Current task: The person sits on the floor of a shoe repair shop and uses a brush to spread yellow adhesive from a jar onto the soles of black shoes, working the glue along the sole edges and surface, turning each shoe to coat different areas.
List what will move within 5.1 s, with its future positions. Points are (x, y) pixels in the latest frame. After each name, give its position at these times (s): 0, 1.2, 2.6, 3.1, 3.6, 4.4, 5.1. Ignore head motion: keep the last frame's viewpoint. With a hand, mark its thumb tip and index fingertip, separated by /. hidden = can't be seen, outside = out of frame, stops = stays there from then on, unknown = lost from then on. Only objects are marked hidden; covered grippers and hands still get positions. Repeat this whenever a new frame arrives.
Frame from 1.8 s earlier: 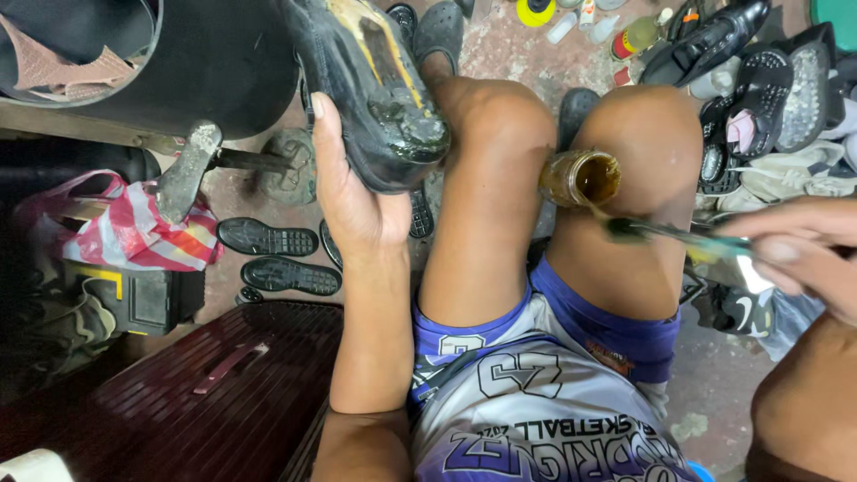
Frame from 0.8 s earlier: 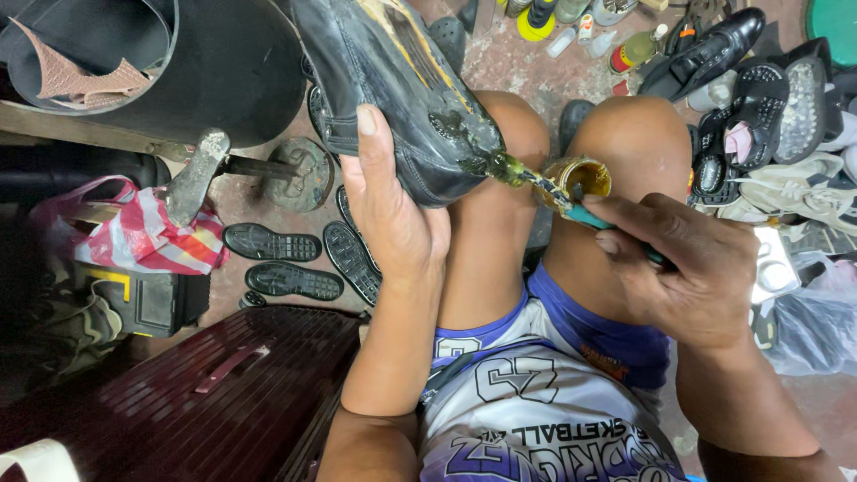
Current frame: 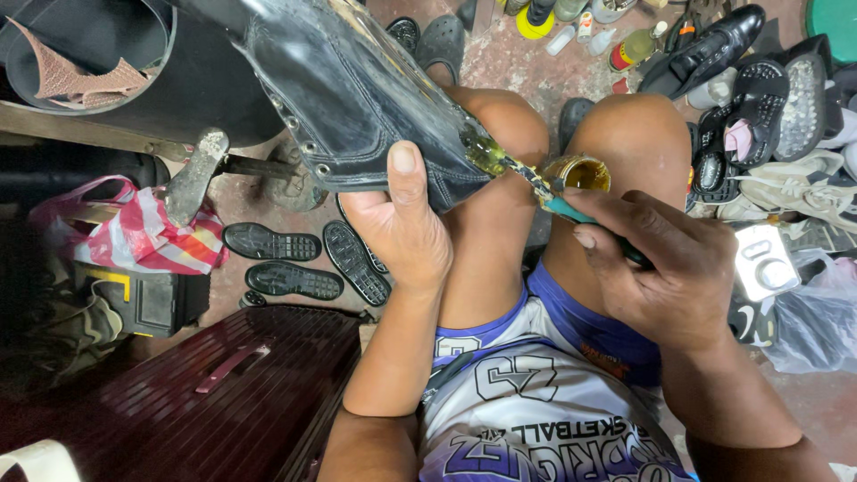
black leather shoe without outsole: (359, 94) (402, 127) (382, 132) (407, 132) (361, 115) (296, 108) (326, 95)
teal-handled glue brush: (556, 204) (519, 156) (518, 181) (496, 142) (598, 195) (714, 223) (776, 205)
left hand: (404, 148)/(390, 104) (362, 189)/(379, 143) (364, 193)/(377, 153) (323, 169)/(375, 131) (280, 149)/(337, 107) (295, 180)/(310, 128) (327, 136)/(311, 95)
right hand: (580, 226)/(579, 191) (536, 173)/(529, 144) (559, 179)/(536, 160) (529, 161)/(512, 136) (618, 199)/(606, 172) (735, 229)/(731, 195) (831, 198)/(764, 182)

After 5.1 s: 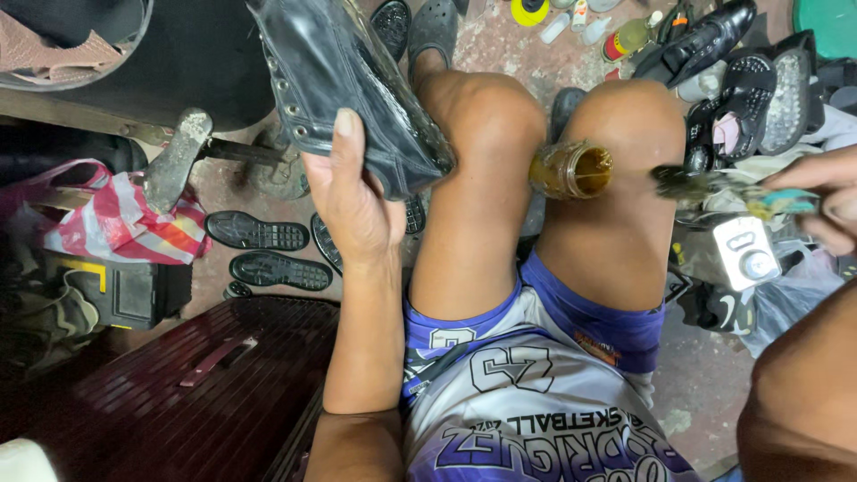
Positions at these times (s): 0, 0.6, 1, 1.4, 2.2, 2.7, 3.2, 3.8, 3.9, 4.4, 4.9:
black leather shoe without outsole: (345, 80) (414, 72) (490, 101) (468, 119) (481, 131) (464, 128) (455, 125) (468, 128) (468, 128) (499, 143) (483, 147)
teal-handled glue brush: (763, 197) (752, 213) (768, 141) (692, 162) (584, 203) (595, 190) (559, 196) (567, 174) (567, 172) (588, 118) (580, 193)
left hand: (346, 120)/(330, 79) (392, 116)/(386, 71) (440, 197)/(462, 132) (466, 229)/(468, 165) (462, 213)/(459, 151) (455, 200)/(452, 147) (454, 196)/(449, 144) (477, 211)/(474, 161) (479, 213)/(471, 159) (477, 230)/(480, 172) (416, 200)/(440, 155)
right hand: (813, 190)/(753, 175) (776, 246)/(752, 209) (806, 187)/(794, 129) (731, 217)/(729, 152) (600, 236)/(606, 197) (611, 225)/(618, 180) (575, 227)/(575, 186) (579, 213)/(590, 170) (579, 208)/(589, 168) (606, 161)/(617, 113) (610, 200)/(590, 166)

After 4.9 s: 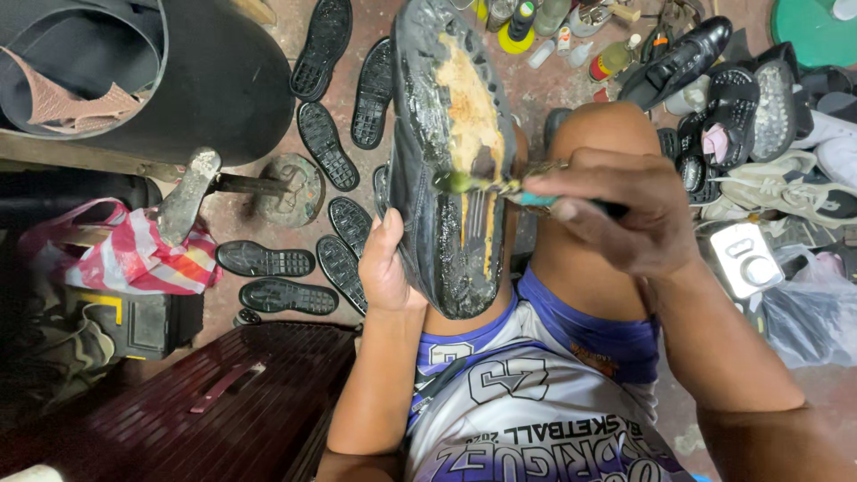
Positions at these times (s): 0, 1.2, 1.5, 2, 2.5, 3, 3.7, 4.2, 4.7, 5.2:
black leather shoe without outsole: (453, 161) (306, 144) (360, 130) (434, 143) (436, 157) (417, 155) (423, 165) (423, 163) (422, 159) (426, 176)
teal-handled glue brush: (533, 195) (613, 195) (626, 194) (548, 193) (574, 152) (540, 193) (564, 201) (537, 190) (541, 174) (561, 138)
left hand: (393, 212)/(416, 171) (274, 192)/(292, 140) (336, 185)/(356, 141) (412, 209)/(428, 169) (413, 220)/(412, 172) (408, 219)/(396, 167) (396, 219)/(399, 172) (411, 223)/(404, 177) (416, 229)/(402, 183) (388, 242)/(413, 216)
right hand: (560, 200)/(539, 171) (646, 202)/(624, 188) (651, 213)/(641, 182) (570, 218)/(567, 179) (605, 187)/(602, 140) (561, 222)/(570, 181) (582, 224)/(586, 180) (557, 223)/(566, 181) (556, 206)/(565, 160) (576, 170)/(576, 117)

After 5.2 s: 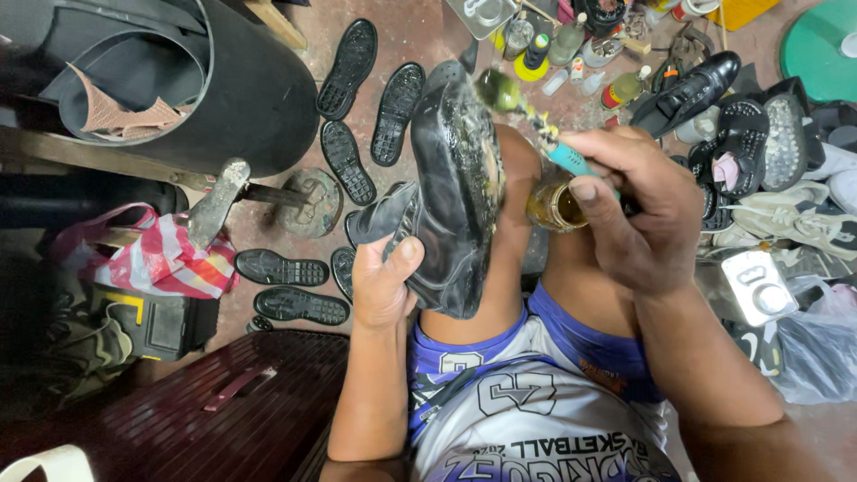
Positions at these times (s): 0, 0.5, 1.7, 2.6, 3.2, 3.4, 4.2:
black leather shoe without outsole: (449, 187) (422, 181) (331, 182) (380, 197) (385, 193) (380, 192) (369, 197)
teal-handled glue brush: (562, 154) (609, 204) (654, 229) (494, 243) (485, 227) (496, 213) (486, 242)
left hand: (412, 242)/(434, 222) (384, 230)/(391, 196) (305, 215)/(318, 174) (356, 226)/(366, 192) (373, 219)/(356, 181) (363, 216)/(362, 186) (359, 224)/(342, 188)
right hand: (575, 180)/(575, 138) (629, 219)/(603, 187) (677, 241)/(654, 221) (519, 257)/(503, 231) (508, 242)/(493, 207) (512, 237)/(508, 204) (505, 257)/(497, 228)

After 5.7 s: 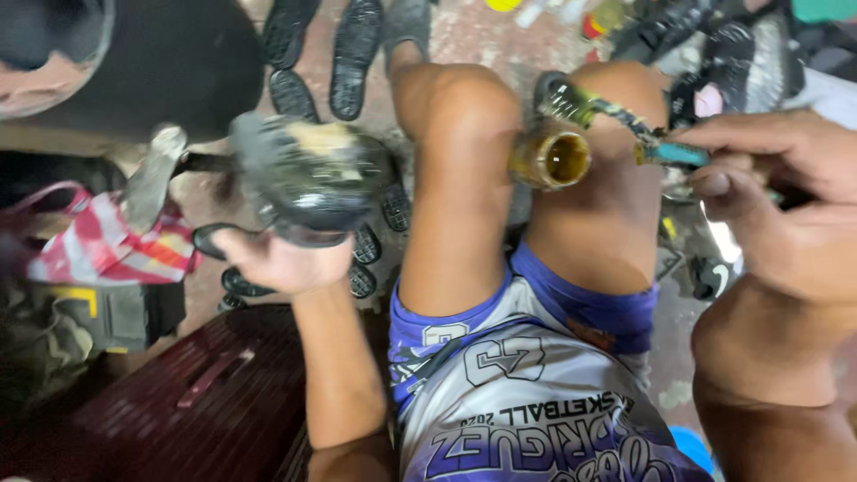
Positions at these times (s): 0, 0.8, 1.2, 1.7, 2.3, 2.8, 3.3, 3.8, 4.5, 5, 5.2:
black leather shoe without outsole: (315, 174) (318, 154) (365, 164) (364, 175) (361, 175) (369, 172) (386, 191) (378, 193) (364, 190) (363, 190) (367, 198)
teal-handled glue brush: (667, 150) (655, 165) (596, 215) (577, 228) (558, 215) (581, 199) (536, 228) (514, 189) (532, 220) (540, 247) (516, 236)
left hand: (221, 240)/(271, 155) (253, 171)/(276, 122) (304, 185)/(319, 134) (324, 208)/(315, 160) (341, 219)/(321, 167) (351, 223)/(329, 170) (364, 243)/(340, 185) (354, 236)/(339, 181) (321, 214)/(312, 163) (331, 236)/(318, 186) (346, 247)/(332, 193)
right hand: (694, 165)/(688, 136) (692, 171)/(659, 155) (630, 225)/(625, 194) (608, 240)/(598, 206) (591, 231)/(579, 193) (608, 216)/(604, 179) (560, 242)/(550, 209) (535, 207)/(520, 169) (553, 232)/(539, 200) (568, 254)/(552, 228) (538, 241)/(518, 213)

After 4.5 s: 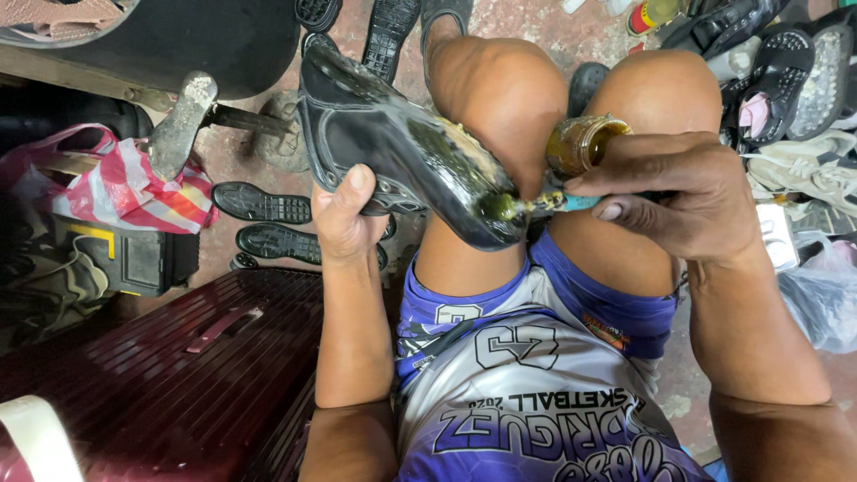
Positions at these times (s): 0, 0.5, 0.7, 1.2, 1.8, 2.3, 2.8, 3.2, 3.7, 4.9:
black leather shoe without outsole: (404, 154) (402, 154) (404, 164) (334, 138) (362, 117) (417, 136) (432, 158) (427, 153) (412, 140) (419, 171)
teal-handled glue brush: (576, 202) (583, 229) (560, 215) (756, 158) (735, 161) (686, 211) (633, 218) (612, 188) (619, 205) (582, 222)
left hand: (359, 172)/(355, 120) (366, 197)/(358, 145) (378, 211)/(369, 156) (326, 185)/(300, 125) (330, 133)/(319, 91) (414, 188)/(377, 121) (430, 212)/(400, 143) (430, 207)/(407, 147) (416, 185)/(391, 128) (379, 217)/(374, 145)
right hand: (596, 217)/(586, 182) (612, 239)/(598, 211) (583, 222)/(566, 191) (791, 165)/(776, 138) (759, 174)/(723, 156) (731, 223)/(718, 187) (660, 238)/(655, 197) (627, 209)/(638, 171) (647, 218)/(648, 188) (617, 234)/(609, 195)

